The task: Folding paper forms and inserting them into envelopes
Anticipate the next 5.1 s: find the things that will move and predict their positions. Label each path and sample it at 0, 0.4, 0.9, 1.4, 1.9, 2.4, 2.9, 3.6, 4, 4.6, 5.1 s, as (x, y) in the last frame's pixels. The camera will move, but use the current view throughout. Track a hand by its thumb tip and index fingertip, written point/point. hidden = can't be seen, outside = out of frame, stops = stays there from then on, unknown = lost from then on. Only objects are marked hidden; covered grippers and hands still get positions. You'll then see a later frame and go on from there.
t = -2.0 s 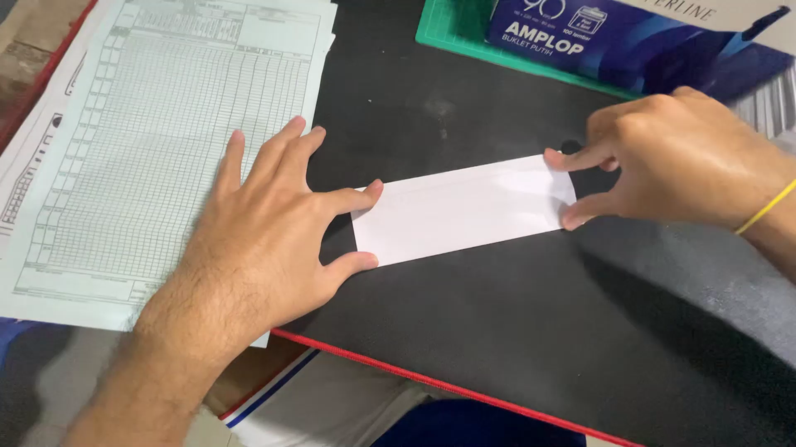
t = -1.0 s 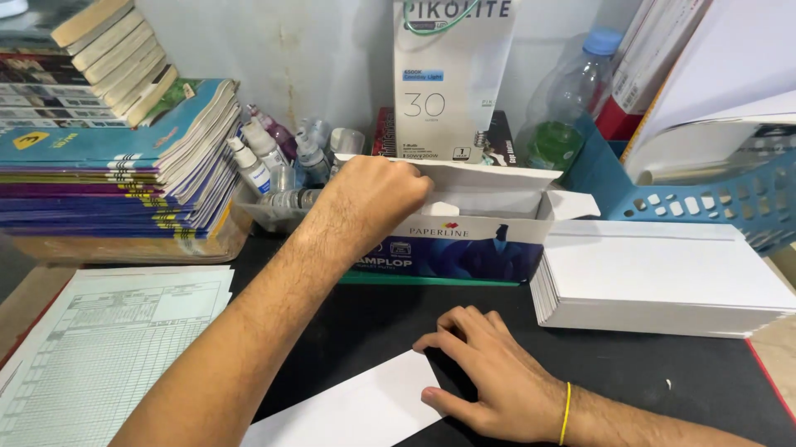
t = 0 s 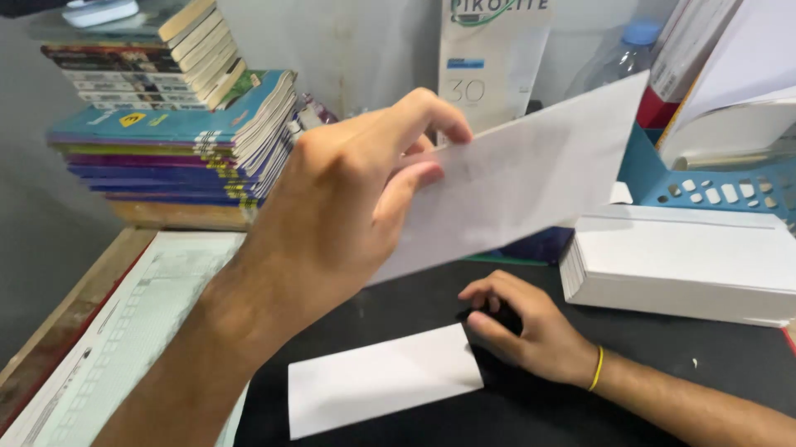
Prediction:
folded white paper form: (384, 379) (384, 379) (384, 379) (384, 379) (384, 379) (384, 379) (384, 379) (384, 379) (384, 379) (388, 386) (416, 352)
white envelope: (498, 186) outside outside outside outside outside outside outside outside outside outside
left hand: (432, 170)/(453, 142) outside outside outside outside outside outside outside outside outside outside
right hand: (471, 316)/(462, 301) (472, 427)/(439, 391) outside outside outside outside outside outside outside outside/(401, 388) (441, 418)/(434, 396)

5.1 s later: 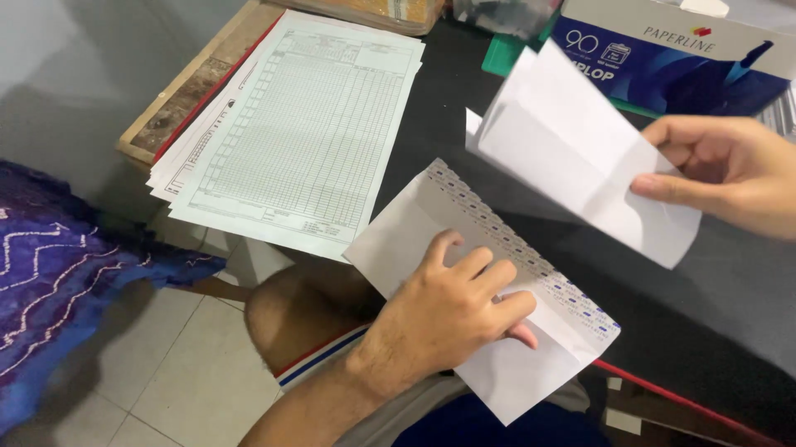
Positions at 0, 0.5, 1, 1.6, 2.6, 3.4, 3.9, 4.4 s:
folded white paper form: (582, 155) (545, 258) (526, 255) (540, 236) (544, 244) (574, 242) (556, 234) (559, 242)
white envelope: (483, 296) (480, 320) (489, 309) (500, 287) (508, 288) (521, 295) (529, 288) (529, 289)
left hand: (551, 341)/(497, 311) (553, 334)/(509, 312) (563, 322)/(525, 308) (573, 305)/(539, 295) (585, 303)/(545, 293) (602, 312)/(549, 308) (602, 302)/(559, 287) (595, 302)/(556, 290)
right hand: (640, 187)/(624, 175) (564, 255)/(549, 255) (526, 251)/(537, 253) (551, 228)/(559, 228) (557, 260)/(547, 198) (579, 246)/(565, 224) (566, 249)/(567, 230) (563, 252)/(568, 262)

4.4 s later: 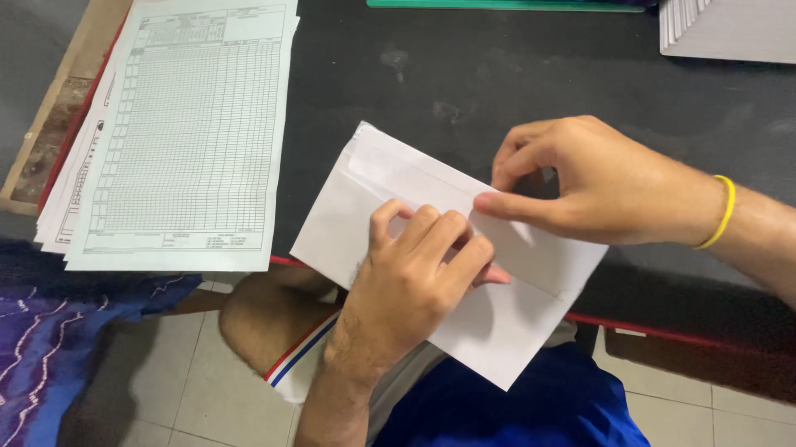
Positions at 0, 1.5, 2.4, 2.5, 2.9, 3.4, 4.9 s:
white envelope: (448, 261) (409, 212) outside outside outside outside outside
left hand: (514, 263)/(472, 258) (285, 257)/(276, 252) outside outside outside outside (779, 18)/outside
right hand: (480, 209)/(494, 216) (530, 198)/(511, 198) outside outside outside outside outside

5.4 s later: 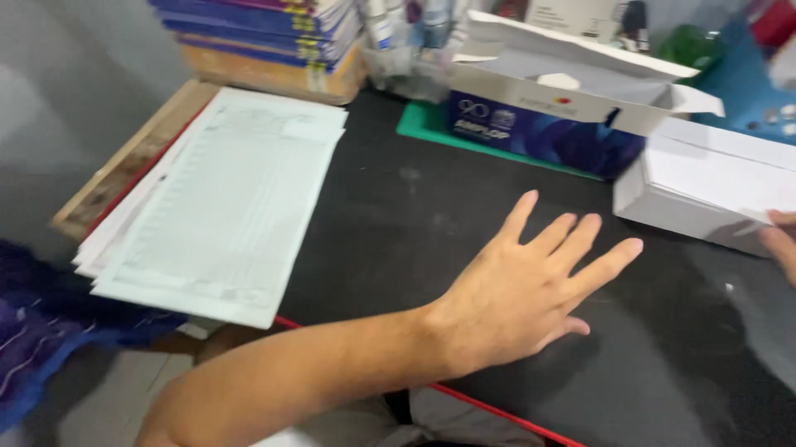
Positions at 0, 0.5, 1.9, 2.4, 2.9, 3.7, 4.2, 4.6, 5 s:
pale green printed form: (230, 205) (300, 199) (516, 199) (528, 226) (539, 249) (548, 255) (481, 284) (485, 321) (469, 388)
pale green printed form: hidden hidden (121, 296) (270, 260) (188, 216) (206, 215) stops
left hand: (583, 325)/(630, 236) (253, 367)/(225, 304) (160, 343)/(163, 297) (238, 383)/(253, 379) (121, 327)/(155, 314) (341, 410)/(342, 370) (306, 443)/(293, 377) (324, 428)/(287, 349) outside
right hand: (764, 234)/(774, 217) (599, 271)/(596, 252) unknown

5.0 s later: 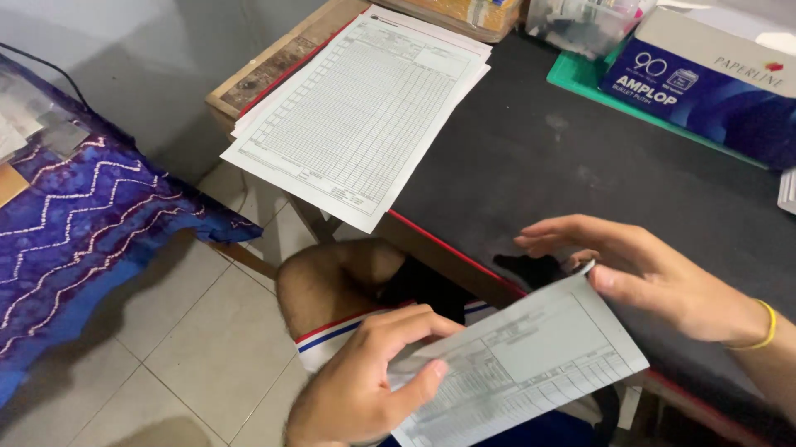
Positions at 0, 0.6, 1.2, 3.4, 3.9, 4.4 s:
pale green printed form: (522, 360) (529, 345) (534, 364) (588, 296) (543, 315) (580, 299)
left hand: (448, 356)/(465, 342) (490, 331)/(481, 279) (505, 321)/(515, 297) (444, 323)/(440, 296) (439, 328)/(432, 294) (437, 318)/(437, 293)
right hand: (590, 268)/(529, 235) (548, 311)/(524, 312) (537, 319)/(524, 319) (691, 190)/(677, 198) unknown

